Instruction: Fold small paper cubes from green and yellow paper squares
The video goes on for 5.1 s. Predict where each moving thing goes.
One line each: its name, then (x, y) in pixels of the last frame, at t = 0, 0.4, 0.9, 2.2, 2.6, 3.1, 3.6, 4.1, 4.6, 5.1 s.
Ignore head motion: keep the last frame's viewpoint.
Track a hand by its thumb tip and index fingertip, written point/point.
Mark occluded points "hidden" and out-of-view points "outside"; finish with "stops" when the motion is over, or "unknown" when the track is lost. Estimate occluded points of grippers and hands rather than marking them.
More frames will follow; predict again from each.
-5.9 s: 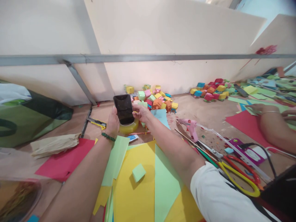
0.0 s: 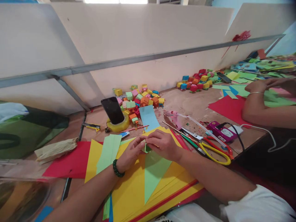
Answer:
small green paper cube: (147, 147) (145, 147) (145, 149) (131, 136) stops
light green paper square: (154, 171) (154, 171) (154, 171) (158, 161) (156, 157) (146, 161) (145, 168) (150, 175) (156, 177) (157, 163)
left hand: (145, 141)/(148, 139) (145, 141)/(149, 137) (145, 142)/(150, 142) (159, 178)/(153, 156) (161, 174)/(149, 144) (145, 162)/(145, 169) (136, 169)/(136, 165) (139, 190)/(132, 158) (142, 181)/(150, 183) (147, 161)/(142, 168)
right hand: (148, 141)/(146, 144) (148, 141)/(144, 144) (147, 142)/(145, 145) (160, 160)/(157, 146) (155, 143)/(148, 135) (149, 157)/(144, 139) (172, 153)/(167, 157) (166, 175)/(161, 178) (177, 177)/(162, 176) (169, 167)/(166, 151)

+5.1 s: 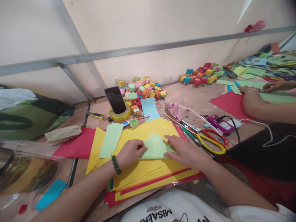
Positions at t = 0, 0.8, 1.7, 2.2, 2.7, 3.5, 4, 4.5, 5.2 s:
light green paper square: (155, 148) (151, 151) (144, 161) (147, 155) (144, 158) (151, 154) (148, 150) (152, 153) (149, 154)
left hand: (146, 148)/(142, 153) (147, 152)/(137, 155) (145, 145)/(142, 153) (143, 143)/(144, 140) (145, 143)/(144, 144) (143, 150)/(149, 151) (134, 163)/(151, 168) (137, 168)/(145, 172) (120, 185)/(130, 175)
right hand: (166, 153)/(164, 139) (158, 145)/(169, 148) (153, 153)/(166, 154) (155, 148)/(161, 152) (152, 148)/(159, 152) (155, 146)/(157, 149) (153, 162)/(153, 165) unknown

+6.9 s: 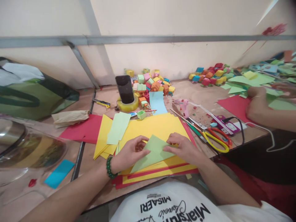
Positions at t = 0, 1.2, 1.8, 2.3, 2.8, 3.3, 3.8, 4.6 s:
light green paper square: (154, 154) (157, 140) (156, 140) (155, 142) (156, 140) (150, 146) (150, 145) (149, 142)
left hand: (151, 150)/(149, 147) (149, 157)/(153, 154) (147, 158)/(152, 153) (129, 159)/(130, 152) (140, 156)/(145, 149) (150, 173)/(151, 162) (138, 155)/(140, 159) (135, 146)/(127, 151)
right hand: (162, 148)/(169, 152) (170, 147)/(173, 128) (173, 152)/(164, 149) (179, 150)/(172, 149) (168, 146)/(166, 125) (173, 149)/(166, 155) (169, 154)/(166, 153) (155, 144)/(156, 135)

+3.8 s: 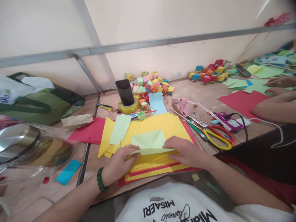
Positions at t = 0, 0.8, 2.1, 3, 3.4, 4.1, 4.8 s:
left hand: (138, 153)/(141, 158) (136, 145)/(128, 150) (136, 142)/(131, 150) (136, 144)/(137, 142) (134, 158)/(149, 155) (134, 164)/(148, 161) (137, 174)/(142, 168)
right hand: (168, 152)/(165, 151) (155, 143)/(156, 134) (161, 132)/(163, 128) (162, 139)/(159, 135) (160, 142)/(153, 146) (167, 158)/(169, 161) (157, 160)/(155, 160)

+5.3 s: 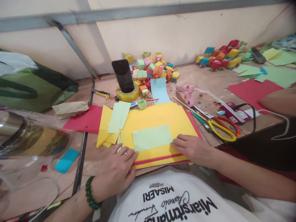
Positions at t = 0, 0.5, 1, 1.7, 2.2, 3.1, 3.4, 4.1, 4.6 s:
light green paper square: (152, 138) (152, 138) (151, 139) (152, 142) (158, 143) (158, 134) (158, 136) (155, 134) (153, 134)
left hand: (133, 163)/(139, 156) (132, 163)/(137, 157) (135, 143)/(136, 130) (143, 152)/(152, 136) (144, 149)/(150, 150) (140, 135)/(134, 140) (140, 136)/(135, 142) (144, 135)/(142, 137) (142, 130)/(134, 139)
right hand: (176, 150)/(175, 150) (183, 136)/(179, 142) (159, 135)/(158, 132) (166, 136)/(163, 140) (175, 147)/(168, 148) (165, 134)/(169, 126) (167, 135)/(171, 132) (169, 126)/(171, 116) (167, 126)/(169, 116)

